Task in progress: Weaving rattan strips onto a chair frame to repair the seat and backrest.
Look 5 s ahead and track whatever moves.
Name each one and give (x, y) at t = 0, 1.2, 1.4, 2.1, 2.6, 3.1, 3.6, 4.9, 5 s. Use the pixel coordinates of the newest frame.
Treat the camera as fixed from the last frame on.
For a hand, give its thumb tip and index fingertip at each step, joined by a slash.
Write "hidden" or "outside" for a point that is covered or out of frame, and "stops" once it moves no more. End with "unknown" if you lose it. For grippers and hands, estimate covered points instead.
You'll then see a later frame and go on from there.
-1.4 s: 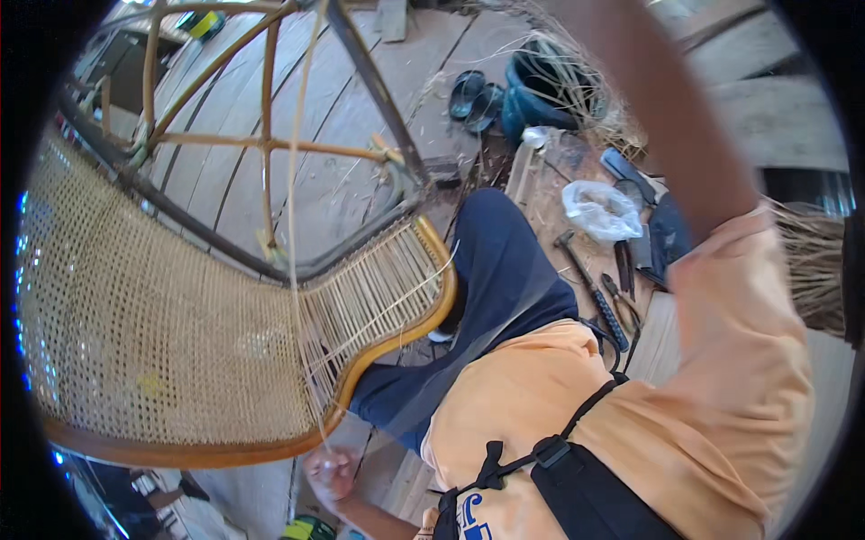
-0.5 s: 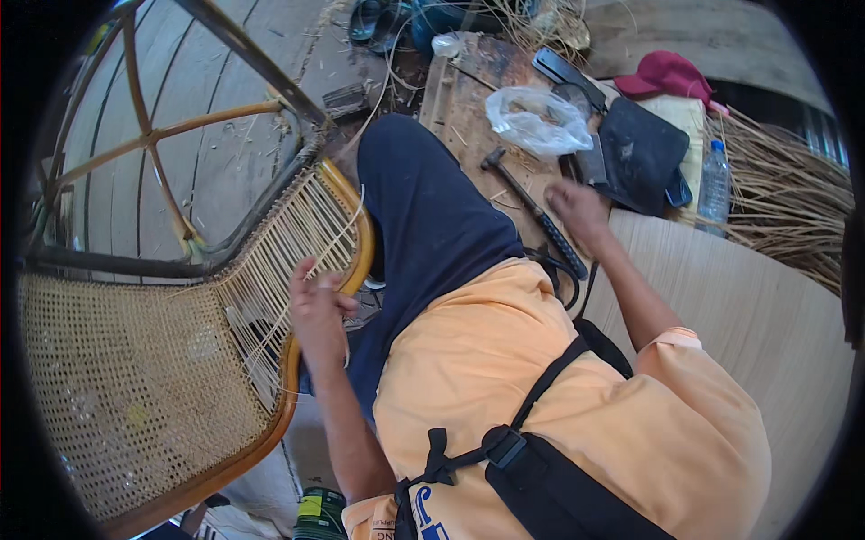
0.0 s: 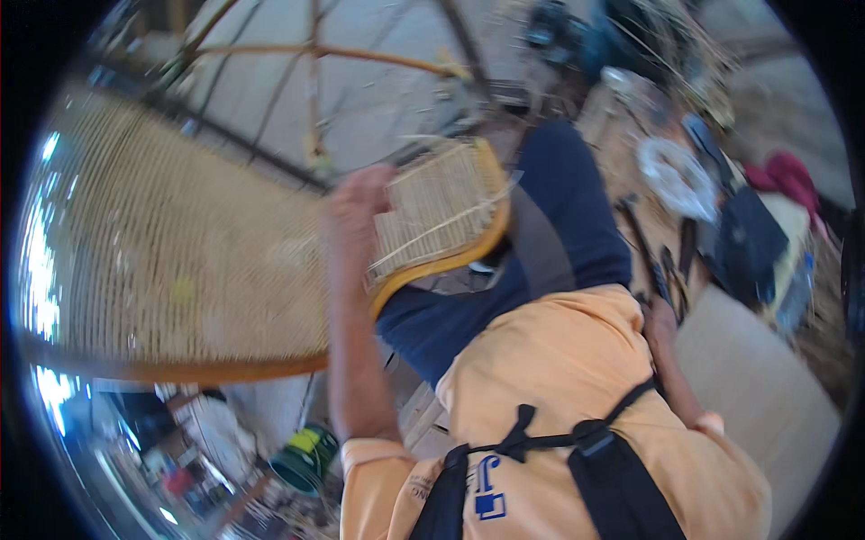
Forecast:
long thin rattan strip: (412, 142) (520, 179) (528, 197) (494, 186) (498, 244) (455, 252) (441, 224) (442, 276) (442, 284)
small dark-handled knife: hidden (542, 291) (559, 260) (511, 308) (536, 252) (484, 285) hidden (475, 223) (480, 182)
left hand: (384, 177)/(395, 173) (482, 255)/(487, 258) (479, 286)/(481, 285) (468, 300)/(465, 291) (453, 364)/(457, 360) (432, 327)/(433, 324) (438, 322)/(438, 320) (424, 418)/(431, 416) (420, 425)/(427, 422)
right hand: (643, 304)/(650, 309) (497, 256)/(492, 247) (498, 205)/(493, 204) (465, 299)/(467, 291) (479, 230)/(481, 227) (430, 275)/(423, 267) (429, 305)/(427, 296) (413, 208)/(421, 208) (421, 155)/(430, 158)

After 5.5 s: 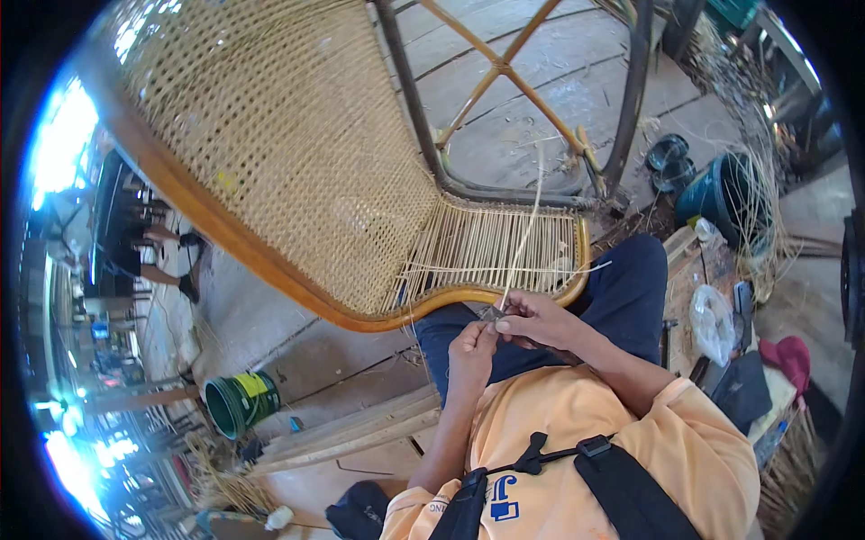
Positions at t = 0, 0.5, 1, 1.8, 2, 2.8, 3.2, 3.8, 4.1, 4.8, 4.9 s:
long thin rattan strip: (522, 246) (502, 296) (461, 351) (578, 232) stops
small dark-handled knife: (520, 332) (529, 326) (648, 221) (500, 258) (488, 241) (465, 225) (609, 226) (691, 351) stops
large black-handled scissors: hidden hidden hidden hidden hidden hidden hidden hidden hidden (639, 321) (619, 277)
left hand: (494, 323)/(500, 330) (473, 343)/(477, 350) (364, 431)/(371, 434) (436, 201)/(435, 198) (422, 186)/(423, 182) (424, 177)/(425, 173) (418, 172)/(415, 171) (404, 174)/(396, 175) (422, 182)/(414, 185) (422, 190)/(414, 194) (416, 180)/(409, 185)
right hand: (500, 325)/(497, 315) (506, 311)/(504, 309) (626, 183)/(624, 192) (488, 241)/(486, 251) (474, 237)/(477, 249) (458, 230)/(455, 238) (602, 228)/(593, 227) (642, 402)/(647, 395) (646, 420)/(642, 416) (642, 324)/(615, 324) (614, 275)/(598, 288)

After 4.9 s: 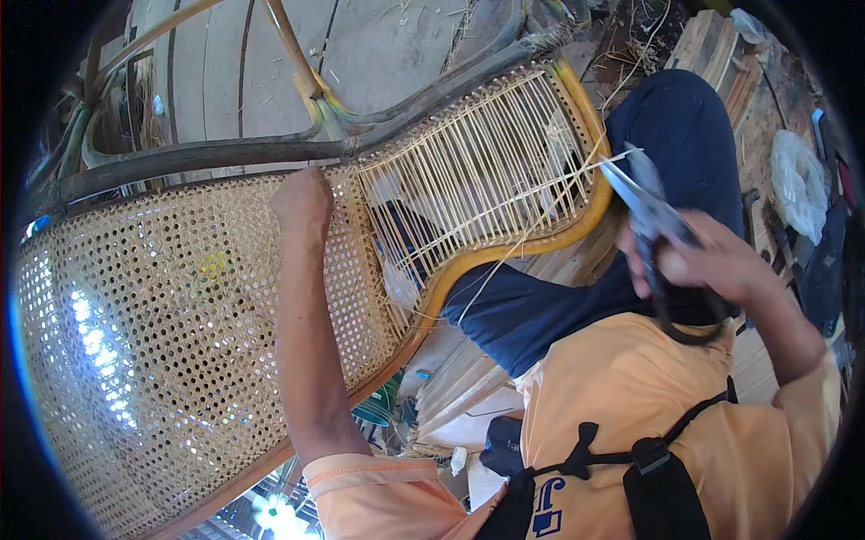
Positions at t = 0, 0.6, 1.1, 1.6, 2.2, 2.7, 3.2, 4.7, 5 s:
long thin rattan strip: (546, 213) (546, 213) (546, 213) (546, 213) (546, 213) (546, 213) (546, 213) (772, 416) (644, 243)
small dark-handled knife: (781, 236) (781, 236) (781, 236) (781, 236) hidden hidden hidden (774, 239) (781, 286)
large black-handled scissors: (665, 243) (424, 243) (386, 230) (489, 240) hidden hidden hidden hidden hidden
short rattan offcut: hidden (339, 168) (342, 165) (342, 141) (490, 378) hidden hidden hidden hidden
left hand: (318, 182)/(318, 190) (325, 166)/(324, 167) (324, 165)/(324, 167) (346, 141)/(350, 137) (494, 383)/(496, 383) (583, 397)/(586, 394) (603, 379)/(595, 375) (660, 400)/(668, 388) (593, 294)/(599, 292)
right hand: (655, 265)/(632, 258) (383, 200)/(392, 229) (355, 180)/(358, 217) (446, 188)/(453, 226) (776, 234)/(774, 232) (737, 217)/(738, 203) (714, 223)/(713, 202) (771, 243)/(779, 224) (770, 267)/(780, 243)

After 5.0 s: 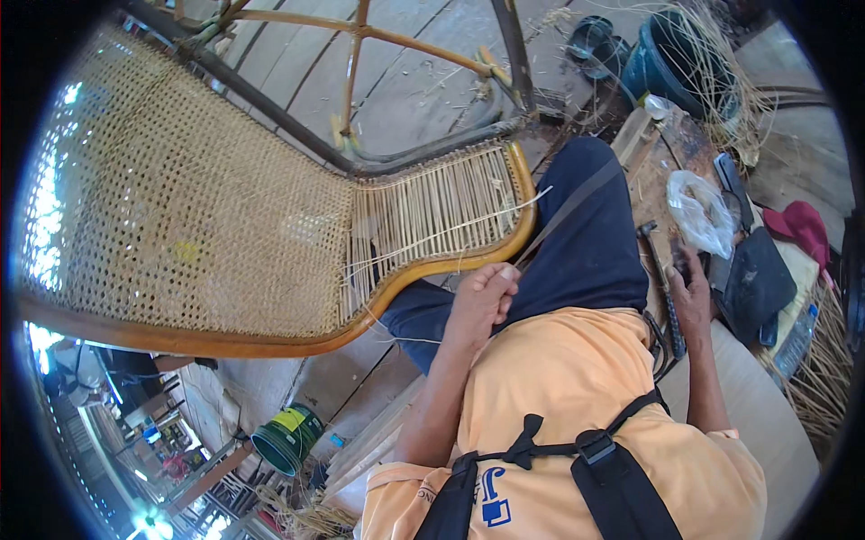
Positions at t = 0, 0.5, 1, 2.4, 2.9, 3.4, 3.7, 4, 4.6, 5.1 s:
long thin rattan strip: (547, 229) (516, 216) (458, 271) (453, 276) (454, 272) (483, 237) (474, 279) (480, 283) (529, 242) (513, 280)
small dark-handled knife: (680, 263) (514, 308) hidden (494, 302) (531, 241) (509, 298) (536, 268) (529, 307) (549, 290) (565, 278)
left hand: (509, 270)/(515, 275) (473, 300)/(473, 294) (448, 299)/(453, 300) (444, 316)/(449, 322) (361, 427)/(362, 432) (459, 292)/(463, 293) (428, 359)/(433, 360) (470, 310)/(475, 313) (483, 320)/(487, 324) (418, 404)/(424, 408)
right hand: (675, 268)/(680, 248) (492, 272)/(478, 277) (687, 5)/(684, 8) (455, 296)/(457, 296) (494, 217)/(500, 225) (472, 275)/(474, 276) (500, 238)/(504, 248) (498, 291)/(497, 288) (516, 281)/(513, 277) (537, 252)/(534, 256)

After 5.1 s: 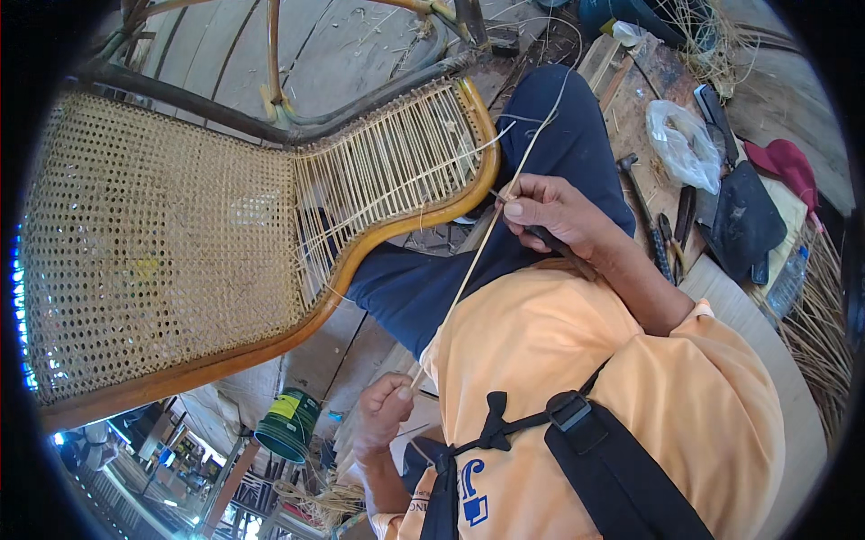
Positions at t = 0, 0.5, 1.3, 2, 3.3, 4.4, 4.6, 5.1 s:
long thin rattan strip: (484, 243) (476, 203) (442, 247) (414, 255) (407, 237) (426, 213) (439, 206) (426, 265)
small dark-handled knife: (549, 239) (508, 252) (515, 212) (467, 262) (446, 281) (432, 280) (444, 282) (485, 238)
left hand: (404, 389)/(410, 389) (449, 266)/(439, 251) (384, 419)/(384, 414) (411, 293)/(404, 277) (426, 287)/(433, 289) (420, 288)/(427, 289) (422, 301)/(427, 301) (379, 410)/(385, 408)
right hand: (509, 205)/(505, 208) (474, 237)/(472, 234) (467, 183)/(479, 196) (424, 243)/(433, 239) (430, 279)/(431, 271) (429, 294)/(426, 284) (428, 287)/(430, 279) (440, 222)/(441, 225)

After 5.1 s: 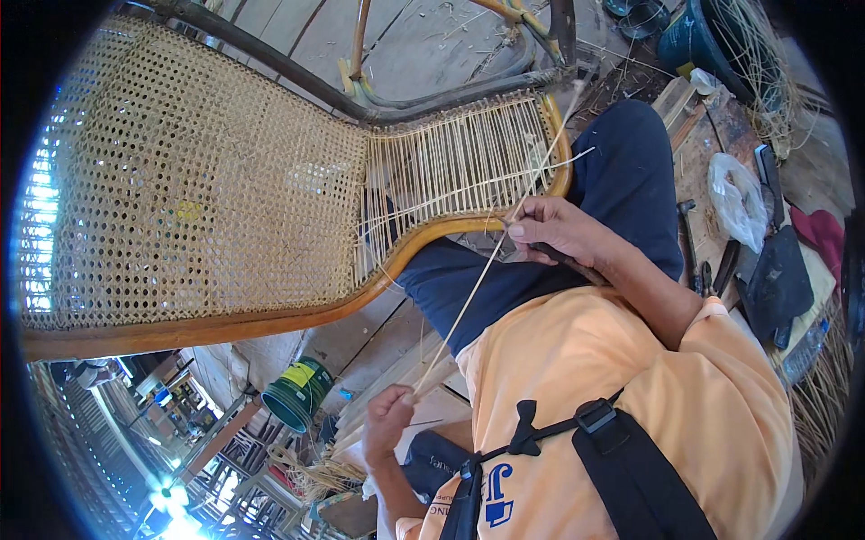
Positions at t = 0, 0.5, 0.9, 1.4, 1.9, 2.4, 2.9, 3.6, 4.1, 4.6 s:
long thin rattan strip: (488, 266) (466, 241) (477, 231) (492, 243) (510, 211) (510, 248) (510, 241) (529, 216) (509, 249) (527, 178)
small dark-handled knife: (551, 252) (502, 281) (512, 285) (572, 230) (544, 272) (574, 239) (565, 242) (585, 220) (637, 173) (540, 250)
left hand: (408, 396)/(413, 396) (374, 380)/(361, 365) (451, 287)/(454, 287) (392, 376)/(396, 373) (492, 258)/(490, 247) (456, 332)/(460, 332) (425, 347)/(414, 332) (474, 317)/(478, 319) (410, 378)/(413, 378) (505, 239)/(510, 242)
right hand: (514, 229)/(512, 231) (466, 264)/(468, 263) (469, 269)/(474, 268) (528, 188)/(535, 200) (500, 243)/(507, 248) (533, 204)/(542, 214) (527, 213)/(537, 217) (547, 191)/(547, 195) (602, 121)/(601, 128) (515, 236)/(517, 233)

